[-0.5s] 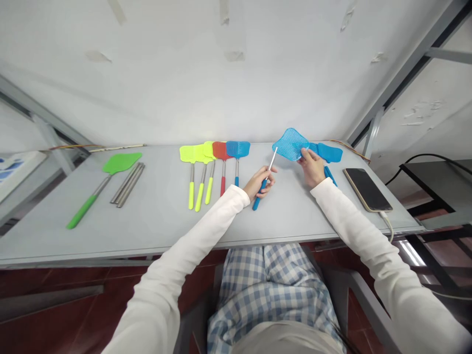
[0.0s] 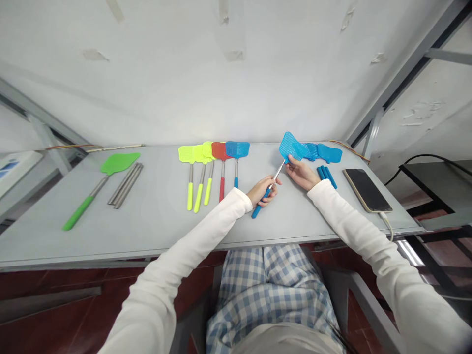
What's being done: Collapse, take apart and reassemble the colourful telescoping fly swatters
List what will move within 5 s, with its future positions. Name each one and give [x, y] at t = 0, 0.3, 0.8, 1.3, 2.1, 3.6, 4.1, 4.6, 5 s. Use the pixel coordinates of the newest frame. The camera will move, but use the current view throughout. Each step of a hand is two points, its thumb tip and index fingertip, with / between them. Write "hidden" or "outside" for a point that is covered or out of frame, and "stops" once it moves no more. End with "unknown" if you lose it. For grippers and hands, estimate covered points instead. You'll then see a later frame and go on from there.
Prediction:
metal rod with blue grip: [269, 188] [269, 188] [267, 189] [263, 189] [257, 182] [251, 184] stops
blue swatter head: [292, 148] [293, 147] [293, 147] [294, 149] [263, 141] [251, 149] stops
telescoping metal rod: [129, 187] [129, 187] [129, 187] [129, 187] [129, 187] [129, 187] [143, 184] [157, 181] [157, 181]
blue handle grip: [320, 174] [320, 174] [320, 174] [320, 174] [320, 174] hidden [301, 167] [298, 169] [297, 173]
left hand: [277, 182]/[282, 182] [277, 182]/[281, 185] [276, 177]/[280, 184] [274, 175]/[279, 182] [262, 176]/[257, 167] [151, 186]/[138, 180] unknown
right hand: [287, 156]/[291, 157] [288, 154]/[291, 156] [286, 157]/[290, 159] [283, 160]/[288, 162] [286, 156]/[285, 159] [308, 164]/[308, 163] [299, 169]/[294, 167] [292, 172]/[290, 166] [290, 176]/[291, 171]

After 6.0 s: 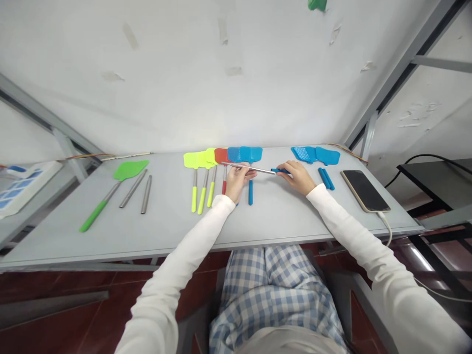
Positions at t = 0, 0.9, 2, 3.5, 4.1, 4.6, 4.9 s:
blue swatter head: [301, 153] [301, 153] [294, 149] [294, 152] [290, 143] [260, 154] [263, 154]
telescoping metal rod: [249, 168] [255, 169] [256, 164] [264, 172] stops
blue handle grip: [282, 171] [279, 177] [245, 193] hidden [252, 184] hidden hidden
left hand: [248, 165]/[246, 167] [265, 171]/[261, 170] [260, 171]/[260, 174] [256, 181]/[259, 174] [261, 179]/[262, 173] [269, 185]/[267, 176] [271, 190]/[269, 180]
right hand: [277, 173]/[276, 173] [272, 179]/[275, 179] [299, 154]/[298, 153] [282, 166]/[286, 165] [283, 159]/[282, 164] [297, 160]/[293, 163] [306, 161]/[306, 162]

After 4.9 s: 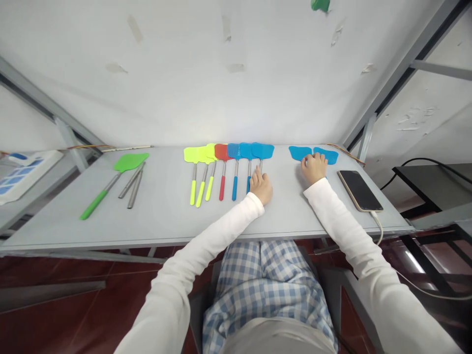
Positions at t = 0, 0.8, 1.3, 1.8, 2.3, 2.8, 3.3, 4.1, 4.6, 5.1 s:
blue swatter head: [300, 152] [300, 152] [300, 152] [300, 152] [300, 152] [300, 152] [298, 151] [289, 154] [284, 146] [291, 144]
telescoping metal rod: [135, 189] [139, 189] [185, 162] [252, 159] [250, 159] [250, 165] [240, 158] [254, 155] [264, 157] [265, 160]
blue handle grip: [314, 174] [300, 168] [291, 175] [284, 168] [281, 167] [274, 168] [264, 158] [240, 183] [248, 170] hidden
left hand: [269, 186]/[268, 177] [156, 180]/[135, 177] [186, 162]/[184, 157] [252, 157]/[249, 158] [249, 157]/[246, 157] [267, 170]/[260, 166] [250, 156]/[252, 158] [257, 164]/[263, 164] [259, 170]/[262, 164] [255, 170]/[258, 163]
right hand: [305, 159]/[305, 161] [302, 169]/[302, 166] [290, 173]/[291, 164] [281, 170]/[281, 169] [280, 168]/[279, 168] [273, 172]/[273, 170] [291, 162]/[297, 155] [289, 157]/[292, 157] [287, 156]/[291, 156] [287, 155]/[293, 152]

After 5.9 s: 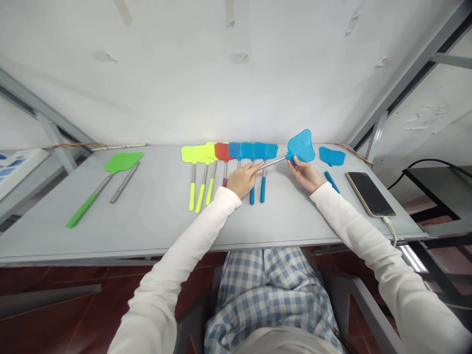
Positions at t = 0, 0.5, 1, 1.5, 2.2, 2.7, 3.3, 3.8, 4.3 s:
blue swatter head: [300, 147] [299, 148] [300, 147] [303, 147] [300, 148] [302, 151] [303, 149] [302, 148] [289, 133]
left hand: [259, 172]/[264, 163] [259, 172]/[263, 164] [258, 172]/[262, 164] [259, 172]/[263, 164] [259, 172]/[263, 164] [260, 174]/[265, 165] [261, 176]/[266, 166] [262, 172]/[265, 165] [276, 184]/[271, 156]
right hand: [292, 158]/[299, 155] [293, 157]/[298, 154] [293, 158]/[298, 154] [292, 158]/[297, 155] [292, 158]/[297, 155] [287, 162]/[291, 160] [289, 163]/[289, 160] [289, 161]/[288, 161] [273, 170]/[271, 172]

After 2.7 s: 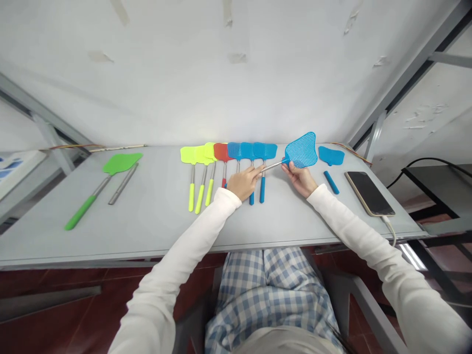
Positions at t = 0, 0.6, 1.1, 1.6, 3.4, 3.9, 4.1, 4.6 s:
blue swatter head: [301, 150] [303, 149] [301, 148] [288, 133] [274, 152] stops
telescoping metal rod: [123, 184] [123, 184] [123, 184] [123, 184] [143, 157] [250, 165] [257, 165] [255, 166]
blue handle grip: hidden hidden hidden [266, 192] [283, 193] stops
blue handle grip: [331, 182] [331, 182] [331, 182] [331, 182] [331, 182] [312, 175] [308, 173] [288, 170]
left hand: [260, 174]/[265, 165] [261, 176]/[266, 166] [262, 173]/[265, 165] [276, 184]/[270, 156] [150, 158]/[151, 158] [252, 162]/[248, 161] [259, 161]/[255, 162] [252, 160]/[251, 161]
right hand: [287, 162]/[290, 159] [289, 163]/[289, 160] [288, 161]/[288, 161] [272, 170]/[270, 172] [303, 171]/[296, 163] [310, 178]/[307, 169] [309, 177]/[302, 168] [287, 171]/[280, 162]

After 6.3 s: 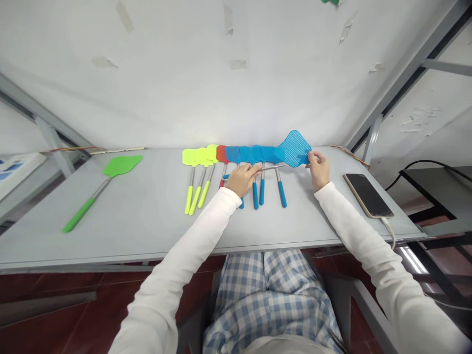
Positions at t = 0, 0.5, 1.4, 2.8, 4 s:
metal rod with blue grip: [255, 188] [255, 188] [255, 188] [263, 202] [256, 189]
blue swatter head: [270, 154] [270, 154] [270, 154] [270, 154] [255, 152]
blue swatter head: [293, 149] [298, 152] [300, 154] [291, 147] [263, 151]
telescoping metal rod: [277, 173] [277, 173] [277, 173] [277, 173] [262, 172]
telescoping metal rod: [269, 168] [269, 167] [270, 168] [295, 171] [265, 170]
blue handle grip: [282, 195] [282, 195] [282, 195] [282, 195] [264, 194]
blue handle grip: [231, 177] [230, 177] [229, 185] [301, 195] [268, 191]
left hand: [260, 173]/[263, 170] [258, 172]/[261, 168] [261, 175]/[263, 167] [269, 179]/[272, 172] [273, 186]/[275, 174]
right hand: [307, 151]/[305, 155] [288, 166]/[294, 162] [285, 167]/[289, 166] [294, 168]/[294, 175] [311, 155]/[301, 165]

